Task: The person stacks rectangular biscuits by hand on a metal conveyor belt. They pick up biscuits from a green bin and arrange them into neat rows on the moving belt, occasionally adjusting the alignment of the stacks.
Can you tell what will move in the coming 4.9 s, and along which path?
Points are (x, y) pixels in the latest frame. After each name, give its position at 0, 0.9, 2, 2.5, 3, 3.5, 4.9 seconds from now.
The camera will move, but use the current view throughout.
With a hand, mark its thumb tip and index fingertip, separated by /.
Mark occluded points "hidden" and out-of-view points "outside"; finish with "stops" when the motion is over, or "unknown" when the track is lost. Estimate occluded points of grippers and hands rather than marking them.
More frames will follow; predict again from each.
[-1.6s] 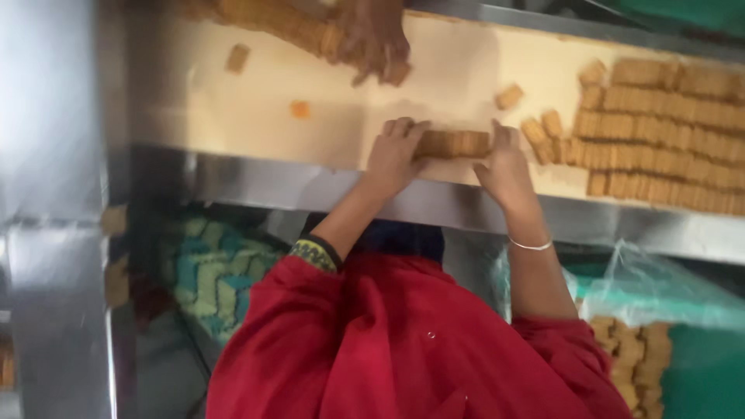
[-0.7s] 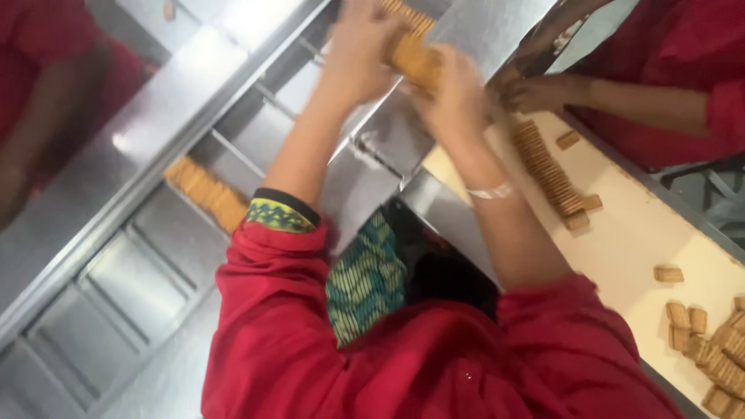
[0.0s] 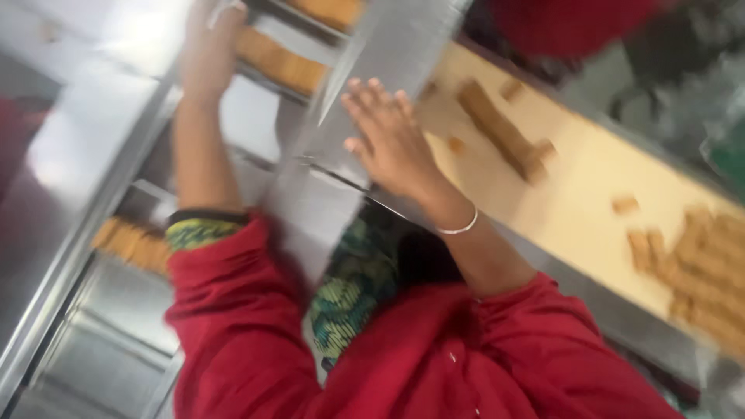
stack of rectangular biscuits: (277, 61) (270, 38) (270, 38) (270, 38) hidden hidden hidden
stack of rectangular biscuits: (498, 128) (537, 159) (220, 96) (264, 84) hidden hidden hidden
small bunch of biscuits: hidden (434, 71) (434, 71) (434, 71) (381, 60) (499, 195) hidden
left hand: (248, 12)/outside (500, 133)/(508, 124) (199, 96)/(210, 61) (367, 116)/(387, 57) (416, 67)/(418, 45) (534, 199)/(539, 180) (544, 224)/(556, 193)
right hand: (353, 141)/(350, 99) (555, 191)/(579, 161) (234, 119)/(241, 77) (365, 175)/(361, 136) (541, 257)/(541, 245) (590, 213)/(630, 198) (587, 240)/(596, 209)

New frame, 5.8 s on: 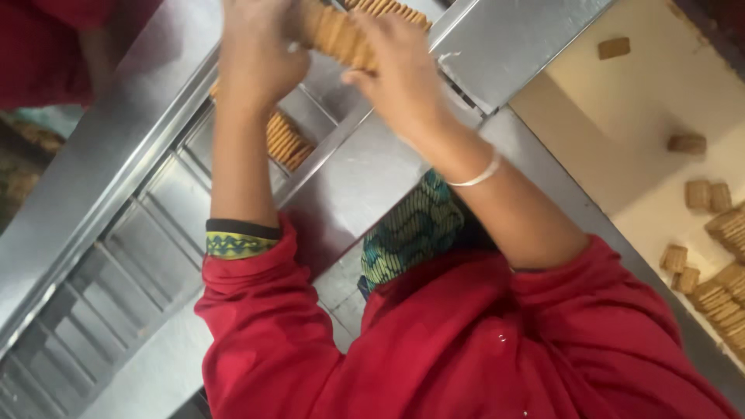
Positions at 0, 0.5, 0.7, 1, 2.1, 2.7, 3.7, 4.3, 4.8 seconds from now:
stack of rectangular biscuits: (340, 37) (410, 42) outside hidden hidden hidden hidden hidden hidden
stack of rectangular biscuits: outside outside outside outside (668, 209) (595, 185) (417, 129) (482, 94) (363, 62)
left hand: (296, 42)/(297, 2) (374, 25)/outside (442, 58)/outside (583, 184)/(616, 153) (599, 182)/(626, 172) (556, 158)/(576, 141) (384, 71)/(398, 55) (454, 43)/(465, 20) (478, 52)/(500, 35)
right hand: (350, 79)/(356, 16) (448, 122)/(454, 69) (464, 177)/(460, 135) (617, 217)/(625, 195) (685, 248)/(725, 230) (584, 205)/(620, 175) (454, 171)/(445, 135) (526, 190)/(526, 156) (568, 176)/(575, 146)

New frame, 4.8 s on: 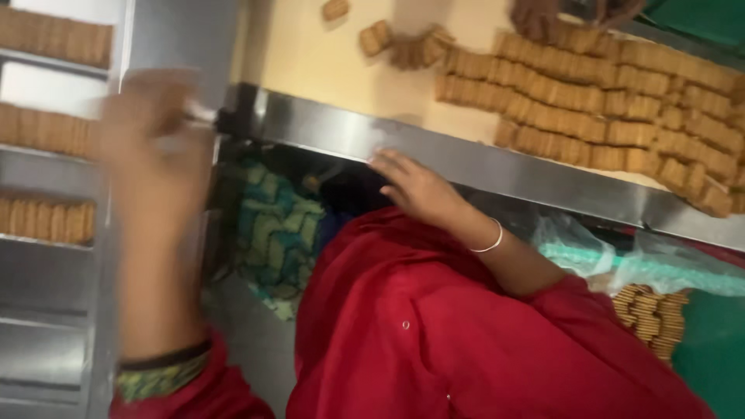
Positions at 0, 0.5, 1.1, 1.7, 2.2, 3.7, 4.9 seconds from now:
stack of rectangular biscuits: (477, 94) (442, 114) (424, 109) (140, 103) (138, 78) hidden hidden
stack of rectangular biscuits: (553, 148) (553, 148) (553, 148) (553, 148) (553, 148) (507, 147) (520, 146)
left hand: (183, 138)/(190, 113) (393, 136)/(398, 107) (402, 118)/(406, 89) (115, 92)/(108, 76) (107, 87)/(85, 50) (435, 167)/(444, 129) (445, 162)/(458, 126)
right hand: (386, 191)/(375, 162) (474, 139)/(477, 113) (429, 131)/(429, 88) (174, 136)/(157, 86) (290, 185)/(263, 136) (506, 179)/(525, 145) (515, 181)/(539, 146)

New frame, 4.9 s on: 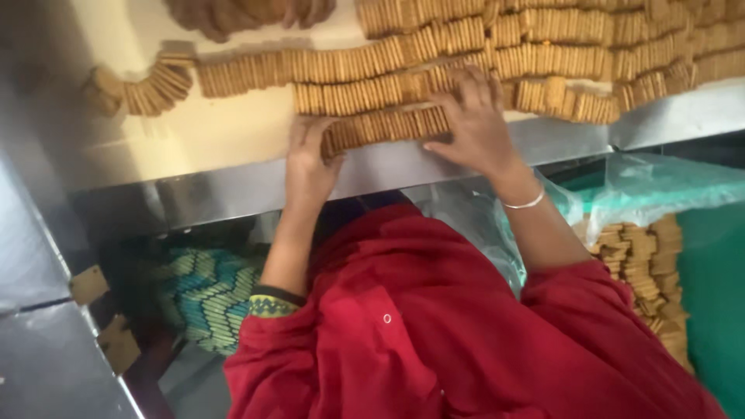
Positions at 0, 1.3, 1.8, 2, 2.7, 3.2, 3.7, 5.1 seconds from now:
stack of rectangular biscuits: (384, 127) (123, 152) hidden hidden hidden hidden hidden hidden
stack of rectangular biscuits: (347, 98) (347, 98) (347, 98) (347, 98) (326, 97) (323, 108) outside hidden
stack of rectangular biscuits: hidden hidden hidden hidden (469, 93) (469, 93) hidden (392, 104)
left hand: (344, 156)/(333, 118) (153, 104)/(138, 70) unknown
right hand: (427, 143)/(433, 100) (234, 134)/(230, 105) (407, 163)/(388, 130) (491, 174)/(484, 139) (367, 120)/(362, 80) (361, 117)/(347, 86) outside (400, 122)/(412, 90)

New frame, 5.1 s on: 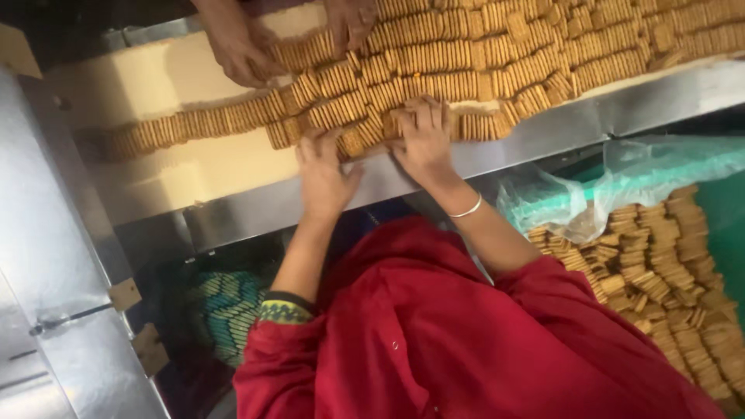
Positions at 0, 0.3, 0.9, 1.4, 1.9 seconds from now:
stack of rectangular biscuits: (367, 134) (375, 125) (363, 140) (369, 131) (418, 126)
left hand: (362, 169)/(341, 130) (386, 150)/(366, 109) (364, 165)/(331, 133) (361, 146)/(346, 132) (396, 150)/(373, 112)
right hand: (389, 145)/(395, 116) (398, 133)/(398, 115) (393, 143)/(384, 107) (399, 134)/(403, 101) (437, 144)/(445, 99)

